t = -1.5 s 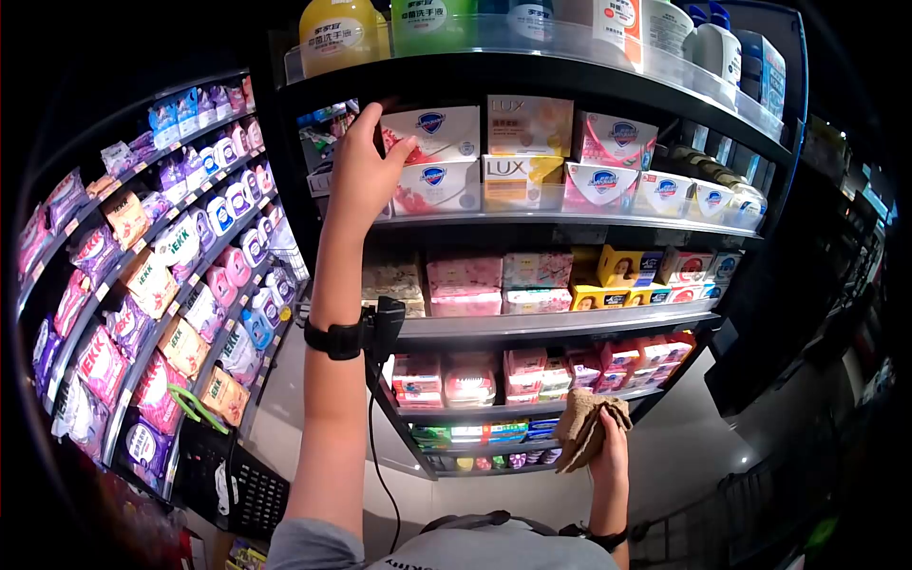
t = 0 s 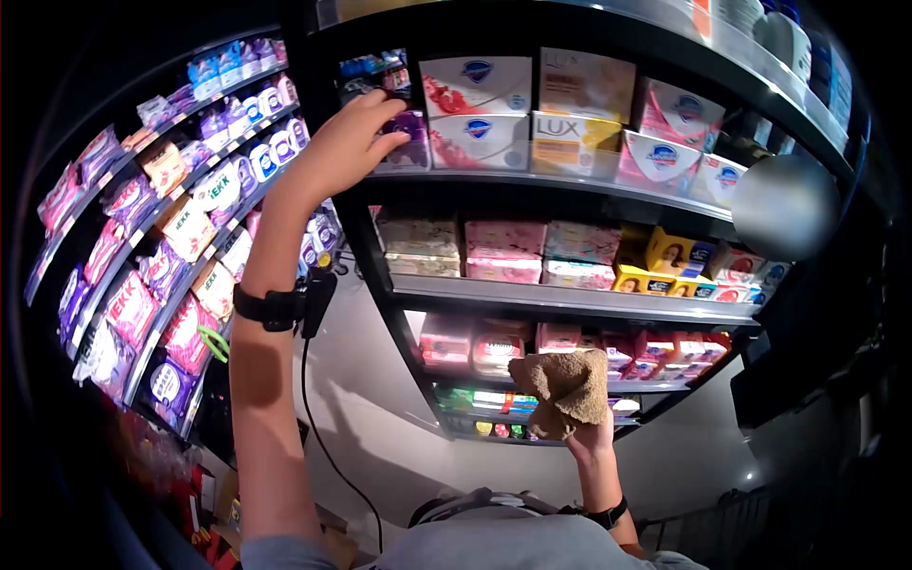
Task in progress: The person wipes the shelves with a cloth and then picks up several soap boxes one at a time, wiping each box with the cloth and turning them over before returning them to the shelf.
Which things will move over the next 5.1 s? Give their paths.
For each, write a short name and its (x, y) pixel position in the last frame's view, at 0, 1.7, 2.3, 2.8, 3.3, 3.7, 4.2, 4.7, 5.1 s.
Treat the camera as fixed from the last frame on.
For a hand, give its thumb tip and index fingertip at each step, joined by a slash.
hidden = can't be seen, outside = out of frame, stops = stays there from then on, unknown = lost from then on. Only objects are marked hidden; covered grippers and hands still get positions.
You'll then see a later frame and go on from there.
tan cleaning cloth: (563, 389) (717, 407) (646, 407) (536, 450) (502, 489) (463, 475) (576, 471) (714, 422) (706, 434)
pink and white Safeguard soap box: (681, 114) (730, 167) (596, 400) (486, 439) (446, 449) (398, 454) (538, 436) (680, 418) (698, 385)
left hand: (402, 130)/(400, 103) (723, 183)/(748, 154) (618, 427)/(591, 359) (501, 467)/(495, 386) (448, 475)/(459, 425) (398, 480)/(410, 425) (533, 464)/(538, 391) (668, 441)/(663, 394) (687, 410)/(675, 367)
right hand: (595, 386)/(573, 372) (728, 396)/(720, 373) (635, 427)/(639, 374) (517, 467)/(530, 413) (464, 488)/(485, 440) (441, 474)/(447, 438) (529, 457)/(558, 405) (700, 444)/(685, 397) (687, 475)/(698, 413)

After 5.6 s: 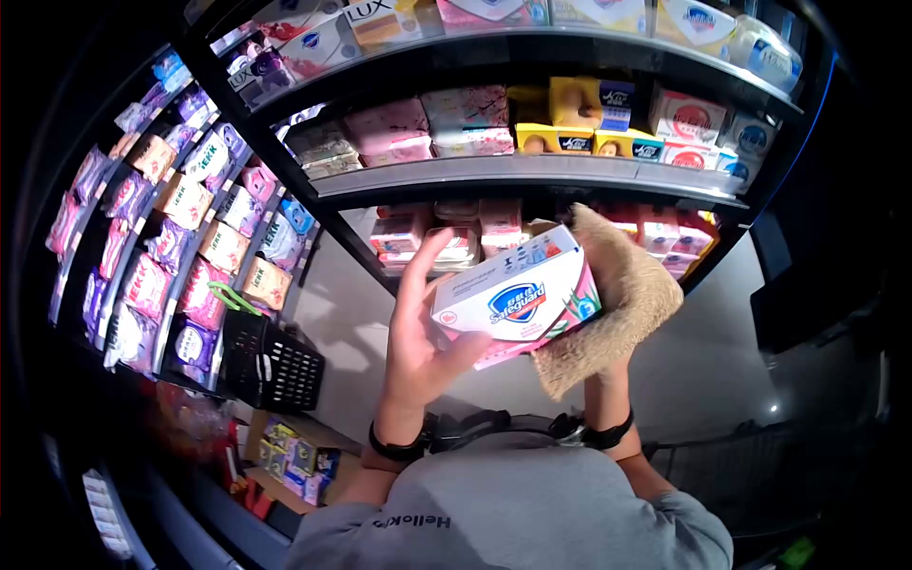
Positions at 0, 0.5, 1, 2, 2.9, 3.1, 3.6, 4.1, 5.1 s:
tan cleaning cloth: (621, 296) (544, 303) (492, 282) (485, 343) (485, 301) (435, 292) (467, 282) (533, 225) (638, 192)
pink and white Safeguard soap box: (516, 299) (439, 270) (421, 260) (437, 294) (402, 257) (381, 246) (428, 247) (513, 167) outside
left hand: (498, 328)/(445, 229) (401, 309)/(391, 239) (380, 271)/(370, 227) (403, 316)/(376, 299) (370, 288)/(370, 224) (321, 264)/(363, 215) (403, 255)/(411, 204) (496, 177)/(471, 127) outside
right hand: (564, 313)/(582, 245) (501, 307)/(533, 257) (418, 294)/(460, 255) (451, 336)/(504, 285) (439, 286)/(486, 254) (410, 271)/(448, 232) (423, 257)/(463, 213) (505, 221)/(520, 185) (628, 218)/(632, 176)

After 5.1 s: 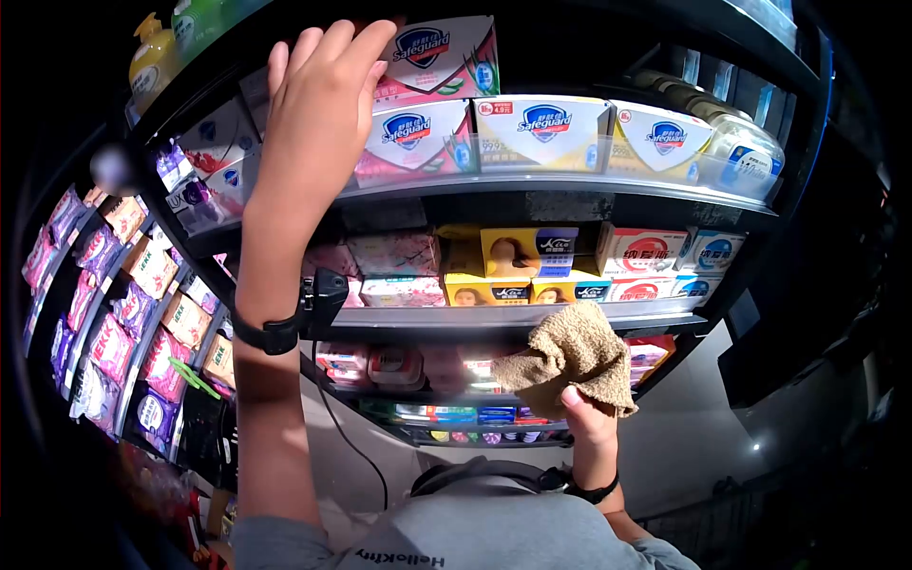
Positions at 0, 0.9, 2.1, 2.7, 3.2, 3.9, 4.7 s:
tan cleaning cloth: (573, 361) (537, 372) (400, 422) (338, 414) (295, 436) (308, 431) (316, 387)
pink and white Safeguard soap box: (432, 60) (413, 72) (413, 72) (413, 72) hidden hidden hidden
beige floral Gardenia soap pack: (252, 274) (252, 274) (250, 274) (203, 327) (230, 387) (274, 408) (250, 392)
left hand: (383, 57)/(383, 26) (520, 428)/(531, 370) (267, 289)/(251, 265) (228, 338)/(197, 312) (239, 407)/(242, 356) (276, 420)/(262, 359) (227, 409)/(227, 367)
right hand: (558, 392)/(568, 339) (516, 436)/(511, 370) (388, 427)/(410, 400) (323, 412)/(345, 380) (273, 418)/(287, 377) (276, 421)/(290, 381) (300, 408)/(310, 383)

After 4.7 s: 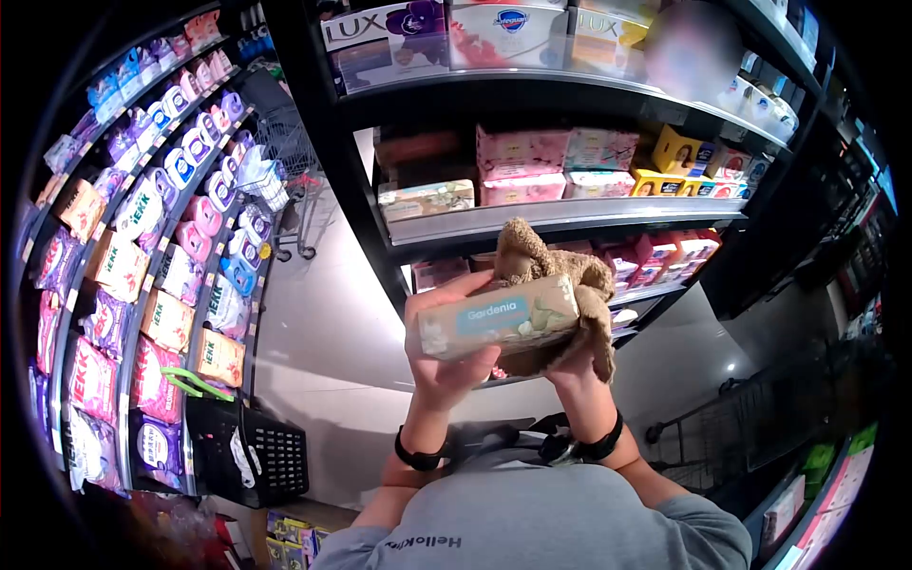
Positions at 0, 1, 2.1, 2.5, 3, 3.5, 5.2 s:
tan cleaning cloth: (567, 285) (588, 320) (576, 323) (554, 331) (554, 310) (547, 319) (605, 327)
beige floral Gardenia soap pack: (496, 318) (548, 300) (520, 317) (512, 329) (505, 314) (480, 290) (567, 293)
left hand: (502, 346)/(457, 289) (541, 324)/(520, 288) (533, 316)/(515, 258) (513, 314)/(515, 266) (546, 329)/(505, 274) (540, 329)/(439, 248) (543, 301)/(526, 260)
right hand: (548, 319)/(541, 289) (566, 312)/(589, 282) (527, 332)/(550, 277) (526, 351)/(540, 285) (524, 319)/(528, 289) (520, 301)/(507, 285) (577, 319)/(585, 296)

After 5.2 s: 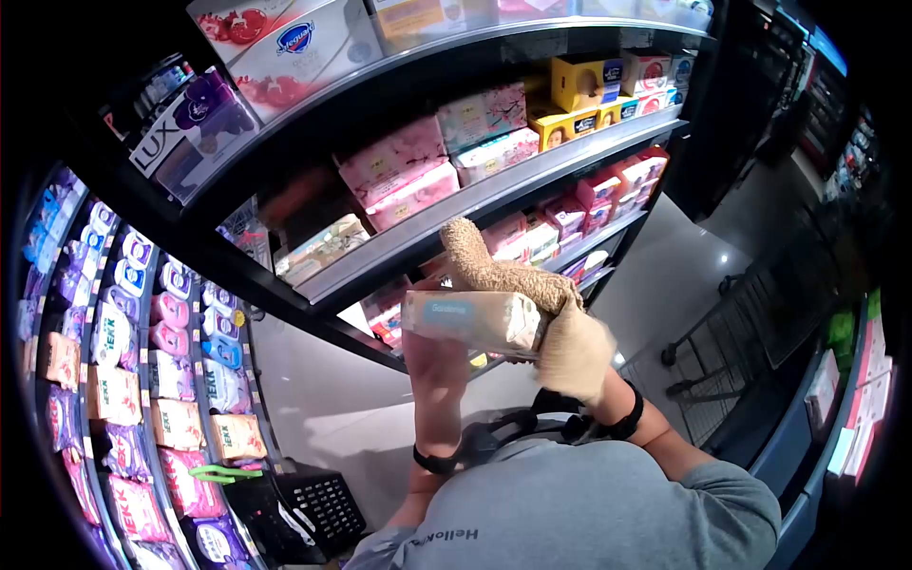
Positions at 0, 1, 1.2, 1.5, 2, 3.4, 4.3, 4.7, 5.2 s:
tan cleaning cloth: (553, 311) (560, 294) (543, 303) (522, 291) (500, 322) (499, 320) (505, 285) (526, 278) (514, 273)
beige floral Gardenia soap pack: (470, 319) (470, 277) (463, 287) (453, 306) (430, 333) (411, 334) (293, 230) (299, 218) (304, 213)
left hand: (455, 329)/(433, 279) (467, 299)/(416, 262) (469, 301)/(404, 269) (459, 343)/(415, 273) (438, 374)/(395, 285) (427, 355)/(374, 279) (286, 244)/(287, 207) (283, 233)/(287, 227) (290, 237)/(301, 204)
right hand: (517, 315)/(522, 282) (534, 303)/(540, 257) (498, 292)/(500, 262) (481, 311)/(475, 266) (461, 350)/(449, 289) (465, 330)/(463, 310) (489, 297)/(483, 256) (502, 283)/(497, 257) (494, 281)/(482, 255)

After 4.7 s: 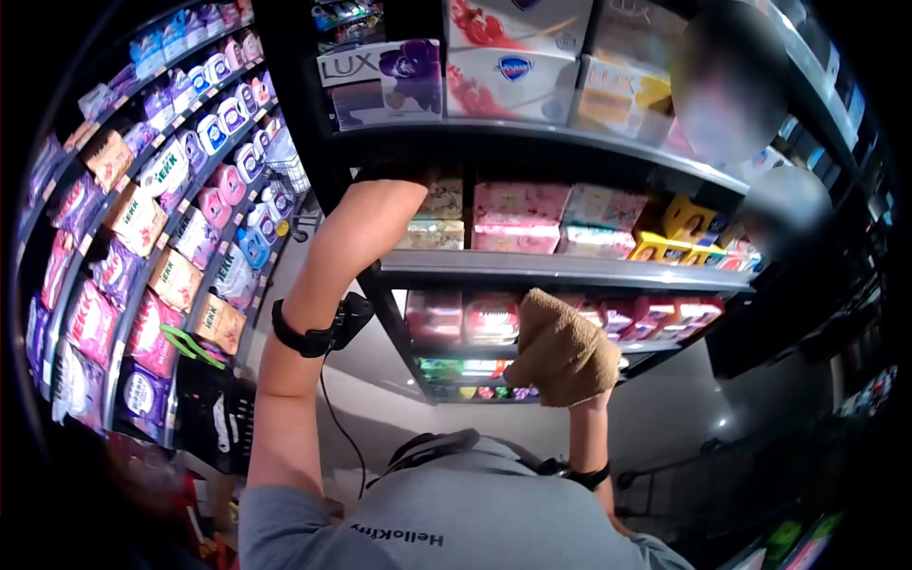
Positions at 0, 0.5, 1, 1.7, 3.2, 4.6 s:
tan cleaning cloth: (564, 351) (559, 342) (578, 360) (574, 336) (577, 333) (623, 361)
pink cherry blossom soap pack: (520, 201) (520, 201) (525, 199) (510, 276) (541, 319) (573, 365)
left hand: (403, 203)/(409, 200) (407, 209)/(430, 188) (527, 219)/(520, 207) (520, 317)/(478, 227) (521, 327)/(527, 280) (558, 402)/(581, 344)
right hand: (544, 344)/(552, 322) (540, 339)/(543, 314) (548, 356)/(555, 345) (564, 350)/(584, 318) (531, 335)/(562, 288) (609, 362)/(624, 325)

